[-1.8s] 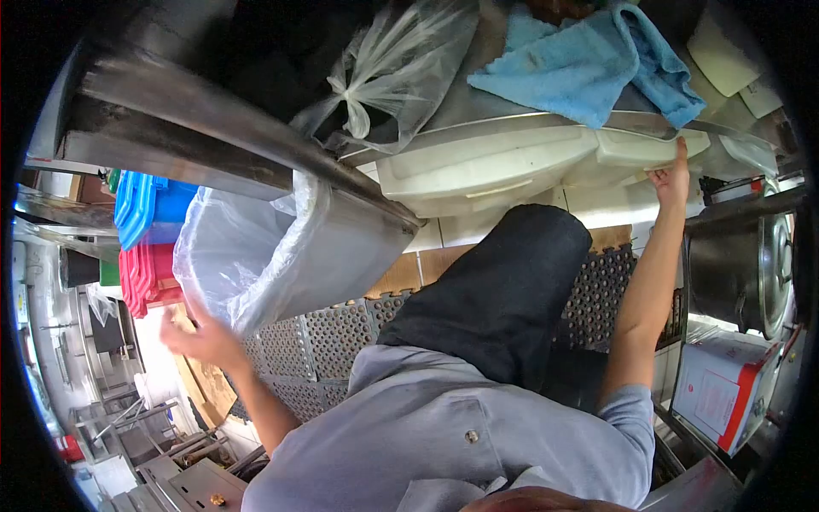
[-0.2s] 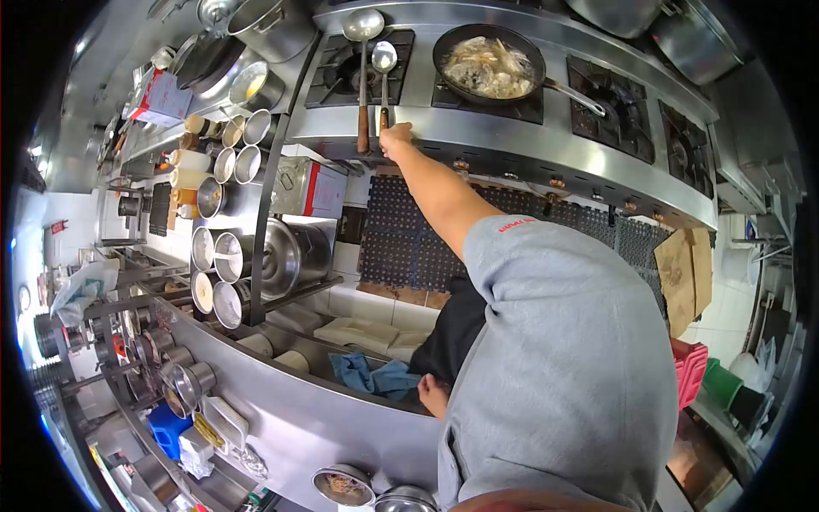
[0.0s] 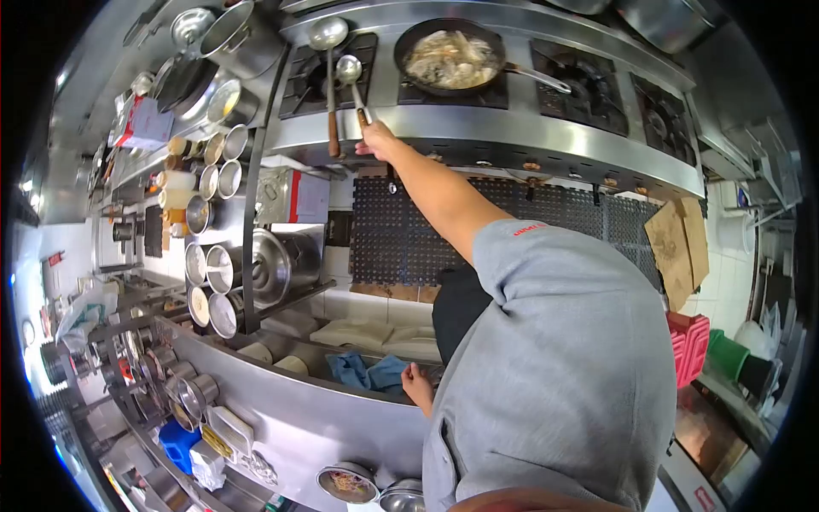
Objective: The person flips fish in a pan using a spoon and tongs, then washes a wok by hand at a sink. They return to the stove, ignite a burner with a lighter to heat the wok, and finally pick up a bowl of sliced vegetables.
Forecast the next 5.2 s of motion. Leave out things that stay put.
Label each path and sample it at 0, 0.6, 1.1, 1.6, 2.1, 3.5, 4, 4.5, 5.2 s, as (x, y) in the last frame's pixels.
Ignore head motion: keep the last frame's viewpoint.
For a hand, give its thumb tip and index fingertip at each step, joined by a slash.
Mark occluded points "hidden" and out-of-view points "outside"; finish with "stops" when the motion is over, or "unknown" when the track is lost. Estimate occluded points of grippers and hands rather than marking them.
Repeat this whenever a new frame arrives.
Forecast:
long metal spoon with wooden handle: (357, 97) (538, 104) (627, 66) (570, 50) (545, 60) (534, 55) (526, 44) (525, 55) (526, 52)
large piece of fried fish: (445, 56) (445, 56) (445, 56) (445, 56) (445, 56) (446, 70) stops
left hand: (411, 364)/(411, 364) (507, 227)/(504, 231) (549, 82)/(550, 80) (537, 122)/(537, 123) (536, 131)/(541, 133) stops
right hand: (356, 128)/(356, 133) (573, 163)/(569, 159) (650, 115)/(646, 108) (602, 66)/(598, 61) (574, 48)/(567, 46) (562, 29)/(548, 24) (533, 12)/(524, 9) (550, 30)/(537, 25) (545, 35)/(538, 33)

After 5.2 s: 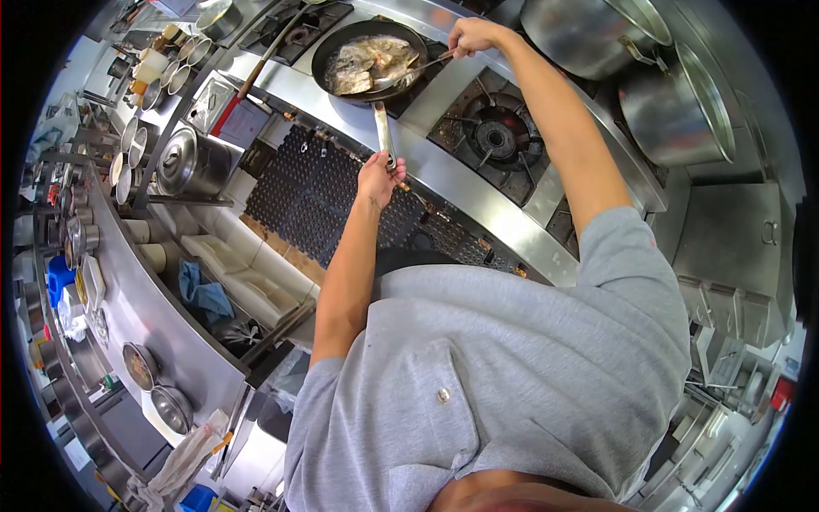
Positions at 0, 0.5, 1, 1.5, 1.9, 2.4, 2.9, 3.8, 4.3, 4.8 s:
long metal spoon with wooden handle: (425, 65) (414, 66) (396, 90) (404, 89) (407, 83) (416, 79) (412, 71) (389, 70) (397, 84) (375, 98)
black frying pan with steel handle: (370, 61) (369, 64) (369, 63) (366, 62) (366, 62) (364, 63) (362, 65) (355, 83) (355, 75) (359, 66)
right hand: (459, 55)/(456, 52) (449, 51)/(446, 48) (427, 98)/(429, 91) (436, 91)/(435, 86) (452, 86)/(446, 80) (450, 82)/(448, 74) (448, 63)/(447, 62) (424, 39)/(430, 39) (423, 70)/(430, 65) (391, 114)/(400, 110)

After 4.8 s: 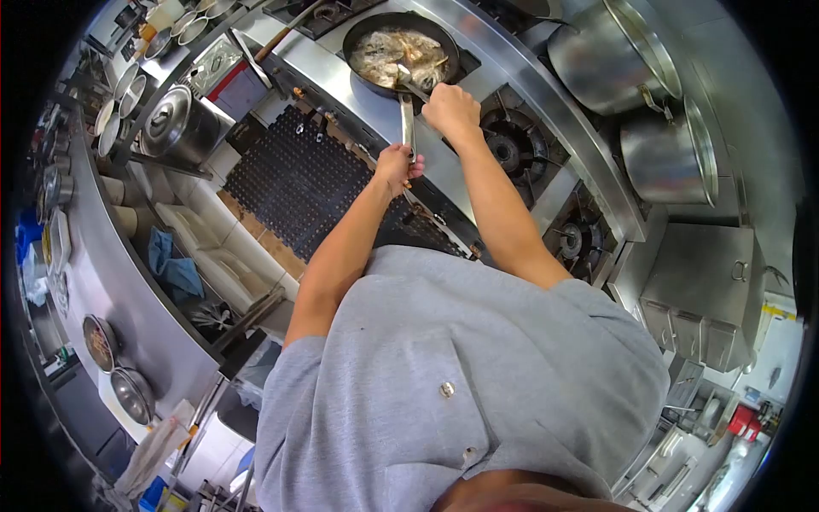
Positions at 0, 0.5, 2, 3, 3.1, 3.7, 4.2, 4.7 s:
left hand: (409, 147)/(415, 151) (406, 143)/(413, 148) (403, 143)/(408, 148) (406, 142)/(411, 147) (405, 142)/(410, 147) (406, 142)/(411, 147) (404, 137)/(412, 141) (326, 117)/(325, 126)

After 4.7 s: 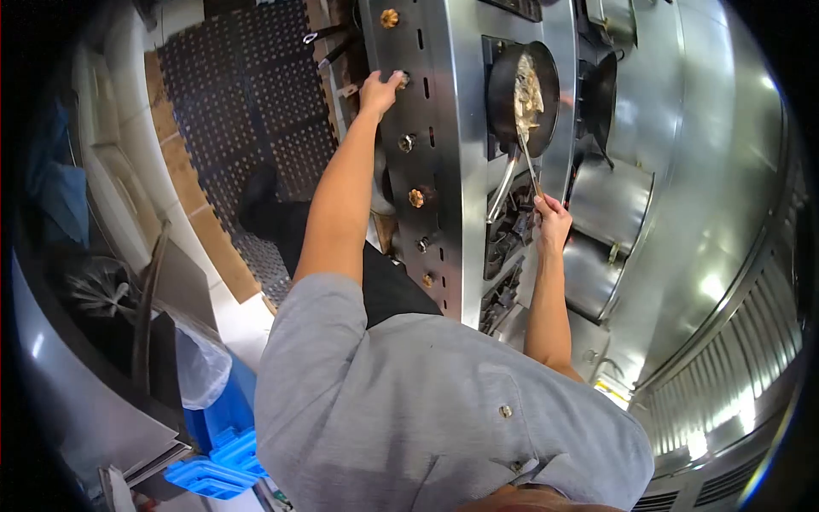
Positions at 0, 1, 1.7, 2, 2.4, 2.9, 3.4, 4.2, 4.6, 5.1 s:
long metal spoon with wooden handle: (529, 161) (529, 160) (544, 165) (549, 174) (551, 179) (551, 177) (552, 180) (580, 180) (592, 178) (568, 176)
black frying pan with steel handle: (523, 99) (523, 99) (539, 105) stops
large piece of fried fish: (527, 87) (527, 87) (527, 87) (528, 93) (528, 94) (527, 94) (529, 98) (540, 106) (542, 105) (531, 95)
pale piece of fish: (537, 122) (537, 122) (537, 122) (537, 122) (543, 126) (543, 128) (544, 134) (567, 150) (573, 153) (557, 140)
left hand: (396, 74)/(374, 74) (400, 91)/(372, 81) (514, 201)/(508, 204) (514, 198)/(509, 199) (512, 198)/(509, 199) (516, 200)/(511, 203) (514, 199)/(509, 201) (514, 200)/(510, 203) stops
right hand: (537, 197)/(539, 194) (535, 194)/(538, 191) (537, 197)/(539, 192) (540, 202)/(542, 198) (542, 206)/(544, 200) (543, 205)/(545, 201) (544, 209)/(546, 205) (564, 211)/(568, 208) (579, 204)/(580, 201) (568, 197)/(566, 192)

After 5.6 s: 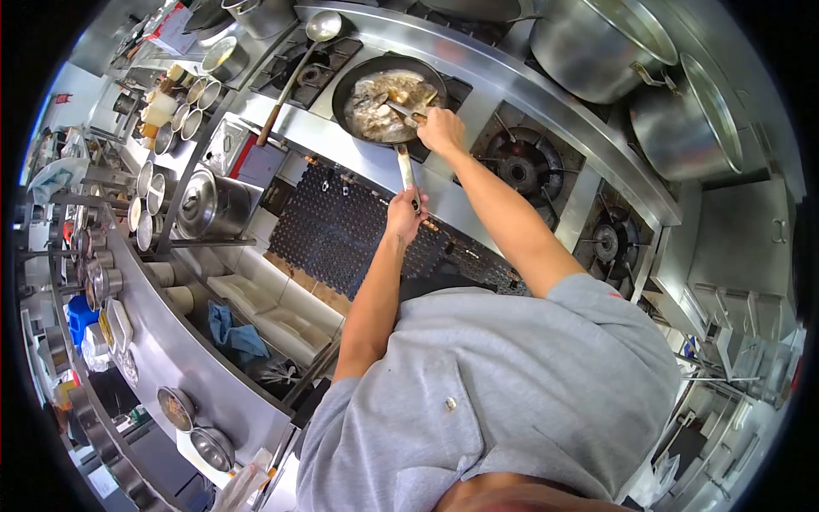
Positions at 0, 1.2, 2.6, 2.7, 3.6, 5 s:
long metal spoon with wooden handle: (406, 111) (416, 95) (393, 79) (396, 79) (462, 110) (459, 97)
large piece of fried fish: (384, 93) (376, 81) (352, 74) (354, 73) (417, 102) (411, 108)
left hand: (412, 187)/(423, 193) (410, 184)/(421, 191) (412, 184)/(422, 190) (412, 184)/(422, 190) (412, 184)/(423, 189) (381, 209)/(396, 212)
right hand: (427, 129)/(431, 124) (445, 113)/(455, 108) (424, 91)/(435, 86) (427, 94)/(438, 89) (496, 128)/(504, 124) (504, 89)/(502, 83)

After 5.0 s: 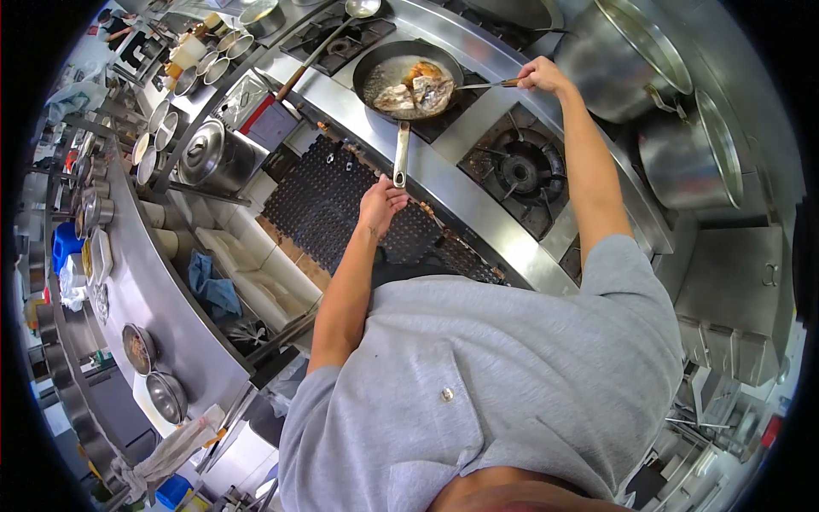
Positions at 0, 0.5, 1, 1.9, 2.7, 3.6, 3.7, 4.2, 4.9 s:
long metal spoon with wooden handle: (477, 86) (476, 85) (478, 78) (434, 56) (396, 45) (406, 51) (405, 51) (399, 53) (415, 39)
large piece of fried fish: (430, 88) (432, 88) (432, 83) (401, 72) (374, 63) (378, 64) (379, 63) (374, 63) (366, 66)
left hand: (383, 174)/(396, 182) (357, 198)/(373, 204) (372, 177)/(388, 184) (384, 159)/(399, 167) (389, 160)/(407, 169) (393, 160)/(409, 173) (393, 161)/(409, 173) (396, 161)/(405, 166) (394, 163)/(403, 169)
right hand: (521, 85)/(520, 81) (519, 85)/(519, 81) (520, 81)/(520, 78) (453, 38)/(455, 37) (410, 16)/(417, 10) (426, 30)/(426, 31) (420, 28)/(420, 30) (412, 33)/(411, 27) (450, 31)/(455, 24)

